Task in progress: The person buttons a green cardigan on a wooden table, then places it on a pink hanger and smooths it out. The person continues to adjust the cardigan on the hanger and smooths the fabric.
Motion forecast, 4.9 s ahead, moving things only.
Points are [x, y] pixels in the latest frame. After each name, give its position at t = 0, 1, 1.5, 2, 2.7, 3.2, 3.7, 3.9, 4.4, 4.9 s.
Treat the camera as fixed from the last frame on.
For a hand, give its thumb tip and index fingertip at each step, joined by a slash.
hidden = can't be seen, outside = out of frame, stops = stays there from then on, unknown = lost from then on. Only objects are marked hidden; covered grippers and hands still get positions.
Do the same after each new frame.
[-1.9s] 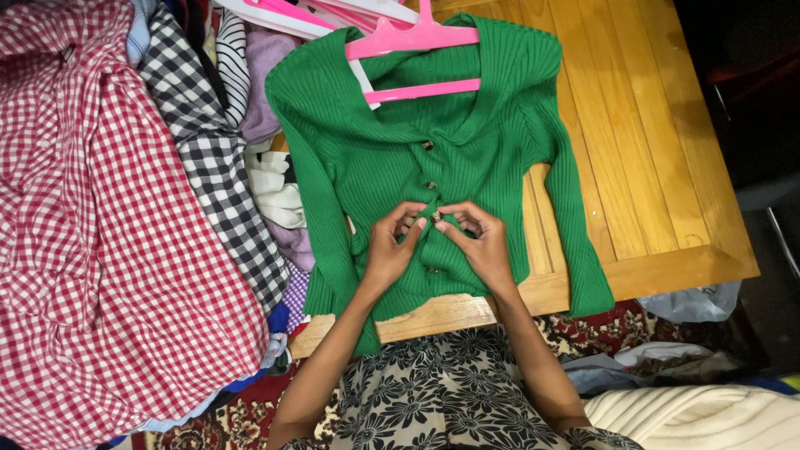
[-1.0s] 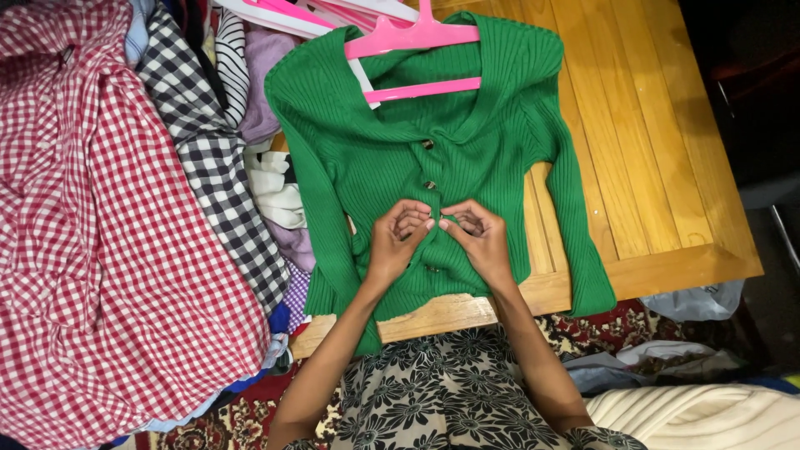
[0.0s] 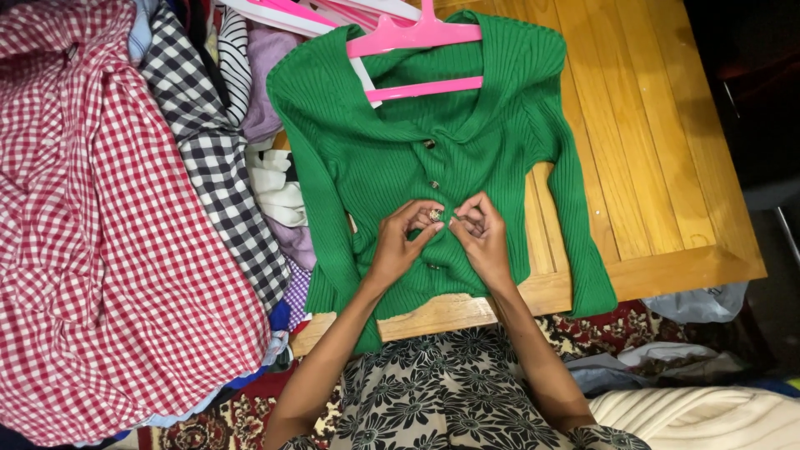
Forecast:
left hand: [443, 226]/[442, 206] [429, 206]/[423, 182] [422, 251]/[419, 239] [403, 246]/[405, 241] [431, 260]/[436, 240] [414, 243]/[431, 243] [442, 257]/[439, 242] [444, 265]/[441, 244] [448, 273]/[441, 250] [450, 285]/[446, 258]
right hand: [451, 221]/[460, 212] [470, 226]/[475, 218] [453, 241]/[456, 232] [461, 269]/[472, 268] [448, 271]/[443, 250] [453, 254]/[453, 237] [450, 258]/[451, 250] [451, 260]/[451, 253] [451, 264]/[449, 259] [450, 277]/[444, 240]

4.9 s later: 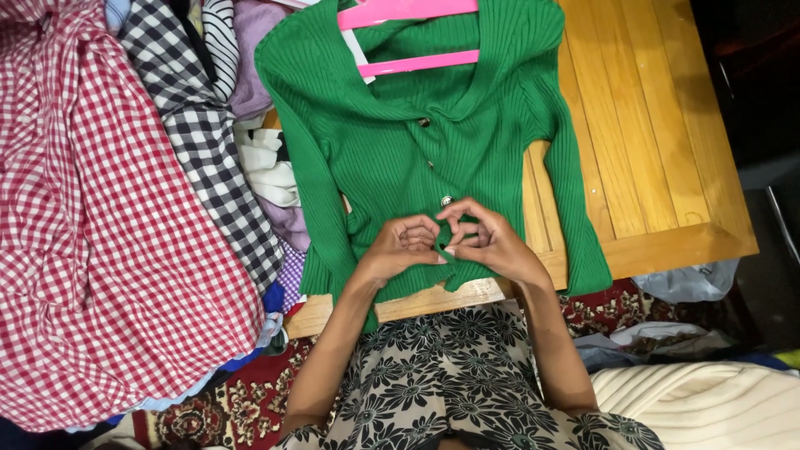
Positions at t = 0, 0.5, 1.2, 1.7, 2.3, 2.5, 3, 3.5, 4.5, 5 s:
green ribbed cardigan: [426, 154] [426, 155] [425, 153] [423, 158] [424, 168] [423, 166] [424, 161] [441, 184] [443, 190] [449, 182]
pink plastic hanger: [412, 9] [412, 9] [412, 9] [412, 9] [412, 9] [412, 9] [412, 9] [415, 26] [439, 121] [442, 130]
left hand: [445, 263]/[441, 235] [450, 248]/[437, 222] [423, 224]/[412, 208] [343, 296]/[321, 319] [343, 280]/[339, 267] [339, 220]/[321, 212] [396, 267]/[349, 225] [359, 277]/[350, 247] [339, 174]/[323, 137] [356, 154]/[341, 141]
right hand: [446, 255]/[439, 217] [443, 253]/[436, 235] [467, 220]/[457, 201] [556, 248]/[608, 238] [547, 203]/[580, 173] [524, 188]/[536, 154] [473, 237]/[506, 218] [550, 216]/[605, 181] [553, 182]/[592, 129] [540, 171]/[548, 139]

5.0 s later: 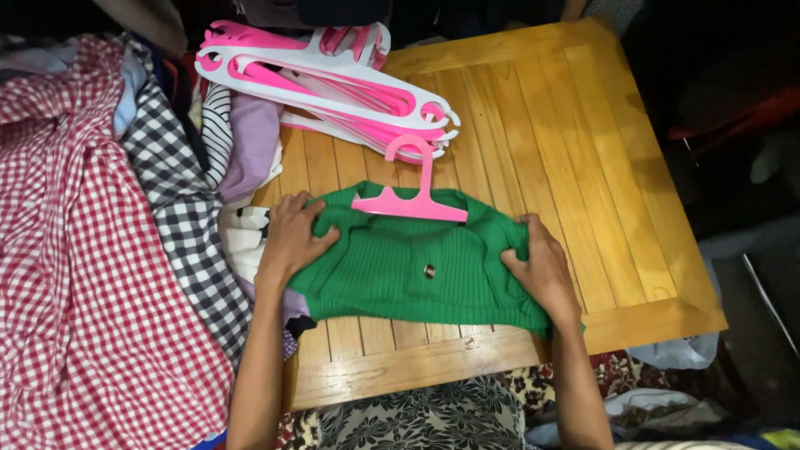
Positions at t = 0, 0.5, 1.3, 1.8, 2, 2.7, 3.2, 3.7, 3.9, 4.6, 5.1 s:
green ribbed cardigan: [422, 260] [532, 253] [592, 120] [587, 93] [591, 91] [553, 74] [554, 71] [578, 106] [587, 150] [588, 180] [587, 194]
pink plastic hanger: [419, 207] [534, 201] [597, 71] [602, 46] [612, 44] [532, 41] [523, 43] [523, 47] [531, 56] [542, 48] [543, 57]
left hand: [336, 232]/[323, 219] [433, 239]/[420, 228] [524, 108]/[519, 88] [538, 56]/[527, 43] [540, 51]/[532, 33] [478, 42]/[465, 38] [512, 39]/[493, 42] [544, 128]/[543, 122] [521, 194]/[521, 184] [526, 253]/[517, 244] [486, 270]/[478, 265]
right hand: [506, 252]/[514, 223] [674, 233]/[700, 207] [690, 84]/[706, 55] [688, 75]/[713, 46] [701, 75]/[724, 47] [620, 28]/[630, 20] [594, 35]/[617, 25] [677, 91]/[682, 94] [689, 172]/[688, 175] [679, 235]/[693, 234] [700, 250]/[719, 254]

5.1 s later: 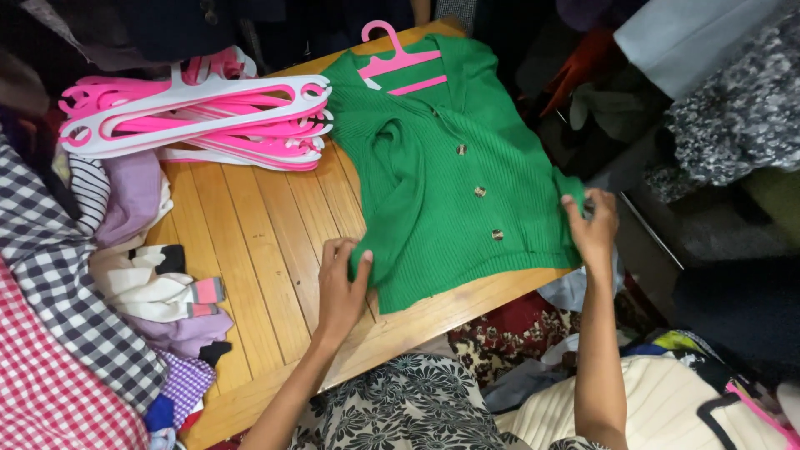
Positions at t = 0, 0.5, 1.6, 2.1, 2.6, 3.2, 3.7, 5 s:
left hand: [369, 254]/[365, 253] [448, 290]/[442, 288] [382, 185]/[329, 157] [381, 192]/[350, 159] [366, 214]/[352, 181] [421, 299]/[415, 277] [403, 296]/[399, 301] [406, 271]/[407, 260]
right hand: [565, 199]/[581, 199] [587, 183]/[584, 169] [513, 117]/[521, 81] [479, 116]/[493, 120] [495, 140]/[503, 142] [533, 201]/[535, 193] [557, 197]/[550, 186] [484, 229]/[479, 218]

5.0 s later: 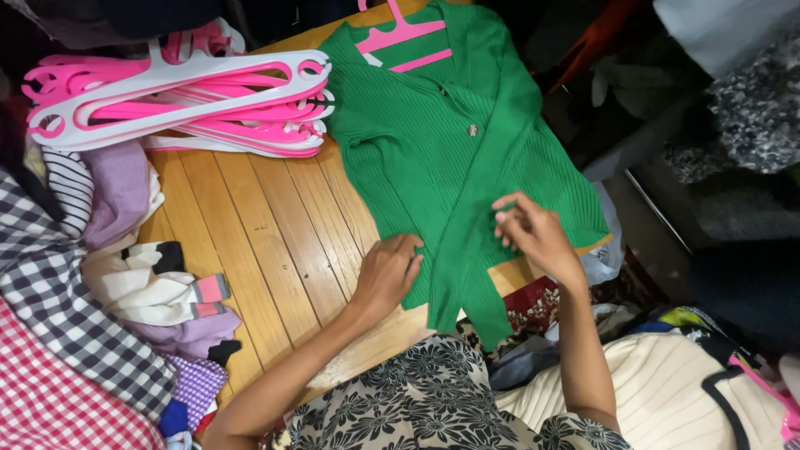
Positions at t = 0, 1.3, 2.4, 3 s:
left hand: [419, 262]/[420, 250] [407, 309]/[402, 305] [427, 90]/[421, 66] [414, 75]/[391, 51]
right hand: [501, 217]/[494, 205] [454, 52]/[445, 24] [445, 62]/[449, 33] [437, 60]/[447, 38]

